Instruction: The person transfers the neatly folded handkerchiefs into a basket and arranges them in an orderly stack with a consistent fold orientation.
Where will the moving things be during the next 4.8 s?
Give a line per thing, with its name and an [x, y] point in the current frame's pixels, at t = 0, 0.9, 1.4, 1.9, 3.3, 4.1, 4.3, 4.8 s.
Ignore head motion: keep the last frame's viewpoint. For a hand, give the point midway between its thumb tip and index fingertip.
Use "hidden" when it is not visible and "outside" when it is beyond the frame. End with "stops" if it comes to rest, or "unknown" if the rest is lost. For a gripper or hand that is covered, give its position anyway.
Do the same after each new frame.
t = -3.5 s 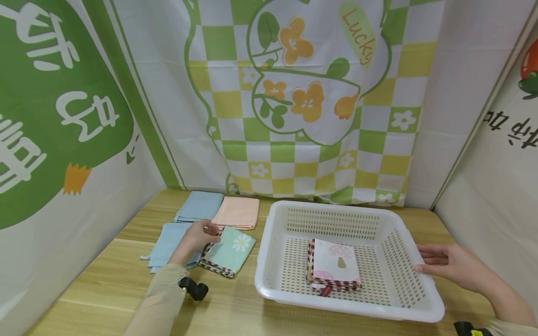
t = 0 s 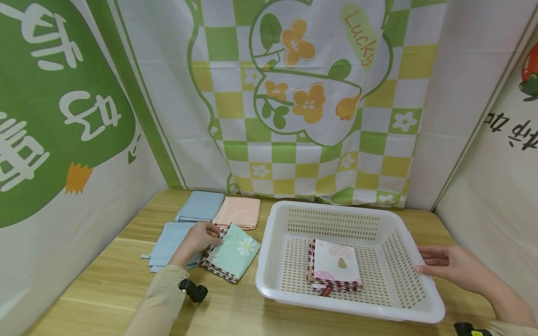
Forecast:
mint green daisy handkerchief: [232, 253] [231, 253] [231, 253] [230, 252] [229, 239] [230, 229] [232, 226] [234, 222]
left hand: [216, 235] [216, 235] [216, 235] [216, 234] [212, 222] [212, 213] [213, 211] [215, 206]

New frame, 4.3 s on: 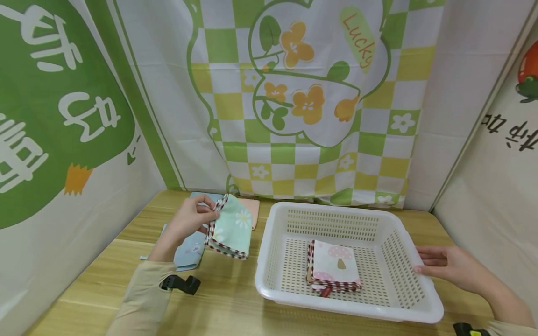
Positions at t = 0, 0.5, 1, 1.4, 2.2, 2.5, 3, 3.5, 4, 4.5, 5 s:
mint green daisy handkerchief: [231, 227] [233, 222] [237, 219] [242, 215] [252, 209] [256, 209] [265, 209] [273, 211] [280, 212] [288, 213] [294, 215]
left hand: [212, 211] [215, 207] [218, 204] [223, 200] [231, 194] [236, 194] [245, 194] [254, 194] [262, 195] [270, 197] [276, 199]

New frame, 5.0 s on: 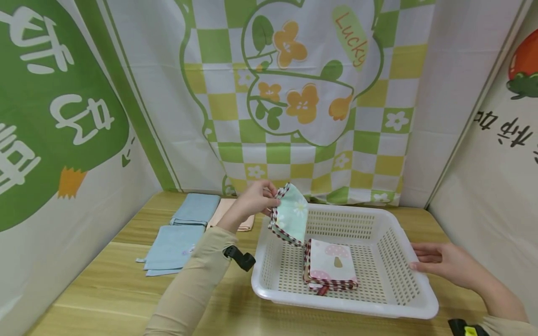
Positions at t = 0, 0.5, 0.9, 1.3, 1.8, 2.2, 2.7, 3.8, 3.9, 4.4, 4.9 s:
mint green daisy handkerchief: [289, 215] [296, 218] [303, 219] [308, 221] [315, 224] [318, 225] [324, 228] [335, 235] [337, 235] [340, 239] [342, 246]
left hand: [272, 199] [279, 201] [285, 203] [291, 204] [297, 207] [301, 209] [307, 210] [318, 216] [319, 217] [324, 221] [325, 227]

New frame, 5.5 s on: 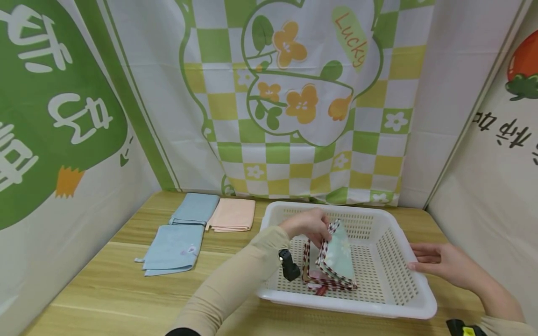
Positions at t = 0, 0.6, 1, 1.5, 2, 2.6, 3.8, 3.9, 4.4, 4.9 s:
left hand: [320, 234] [312, 233] [312, 236] [309, 236] [305, 235] [303, 233] [292, 221] [291, 220] [278, 214] [267, 210]

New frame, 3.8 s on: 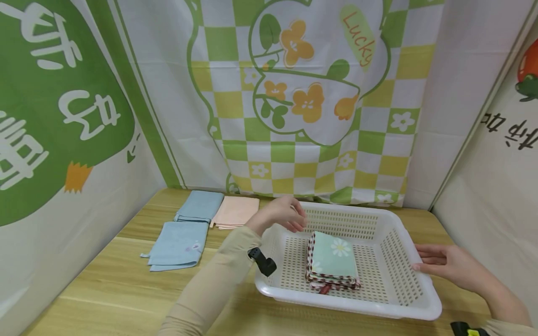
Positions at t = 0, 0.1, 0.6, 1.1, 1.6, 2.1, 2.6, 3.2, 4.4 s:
left hand: [297, 219] [295, 218] [282, 212] [272, 208] [260, 207] [249, 208] [237, 209] [222, 212] [202, 218]

